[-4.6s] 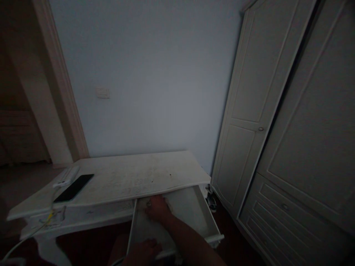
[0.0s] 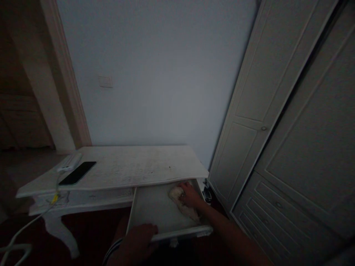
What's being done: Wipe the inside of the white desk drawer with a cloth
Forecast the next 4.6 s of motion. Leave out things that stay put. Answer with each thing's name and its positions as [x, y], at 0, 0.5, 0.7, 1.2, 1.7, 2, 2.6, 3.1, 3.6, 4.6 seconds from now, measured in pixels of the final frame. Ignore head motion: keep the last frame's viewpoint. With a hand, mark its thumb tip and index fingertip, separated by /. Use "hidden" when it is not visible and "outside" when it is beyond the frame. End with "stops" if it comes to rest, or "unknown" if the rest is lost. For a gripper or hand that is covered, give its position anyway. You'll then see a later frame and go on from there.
beige cleaning cloth: [183, 202] [162, 192] [152, 199] [153, 221] [177, 218] [186, 204] [167, 194] [146, 215] [164, 224] hidden
left hand: [154, 245]/[156, 238] [154, 245]/[155, 238] [153, 245]/[155, 237] [154, 245]/[158, 236] [154, 244]/[156, 237] [153, 245]/[156, 236] [155, 244]/[156, 237] [153, 246]/[159, 231] [153, 245]/[156, 230] [151, 244]/[154, 233]
right hand: [181, 199]/[178, 187] [158, 193]/[157, 184] [149, 204]/[146, 192] [156, 227]/[146, 218] [181, 224]/[171, 212] [185, 203]/[182, 192] [166, 195]/[162, 185] [145, 221]/[140, 213] [170, 228]/[160, 217] unknown

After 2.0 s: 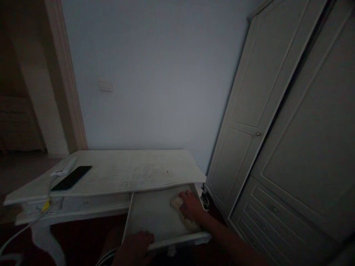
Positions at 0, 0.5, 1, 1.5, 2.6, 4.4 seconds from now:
beige cleaning cloth: [183, 210] [165, 199] [142, 222] [161, 231] hidden [156, 232]
left hand: [149, 254]/[152, 245] [151, 254]/[152, 246] [149, 255]/[155, 239] [149, 255]/[152, 238] [147, 253]/[151, 242] [145, 251]/[155, 234]
right hand: [183, 209]/[179, 197] [163, 201]/[159, 190] [141, 228]/[136, 221] [167, 235]/[157, 224] unknown

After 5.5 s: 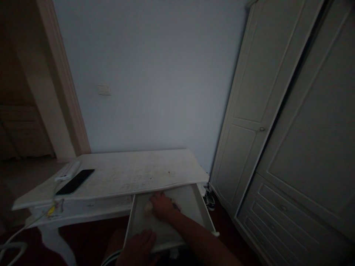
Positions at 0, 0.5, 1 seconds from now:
beige cleaning cloth: [156, 208] [143, 227] [163, 230]
right hand: [153, 210]/[151, 202] [143, 228]/[139, 222] [167, 238]/[160, 221]

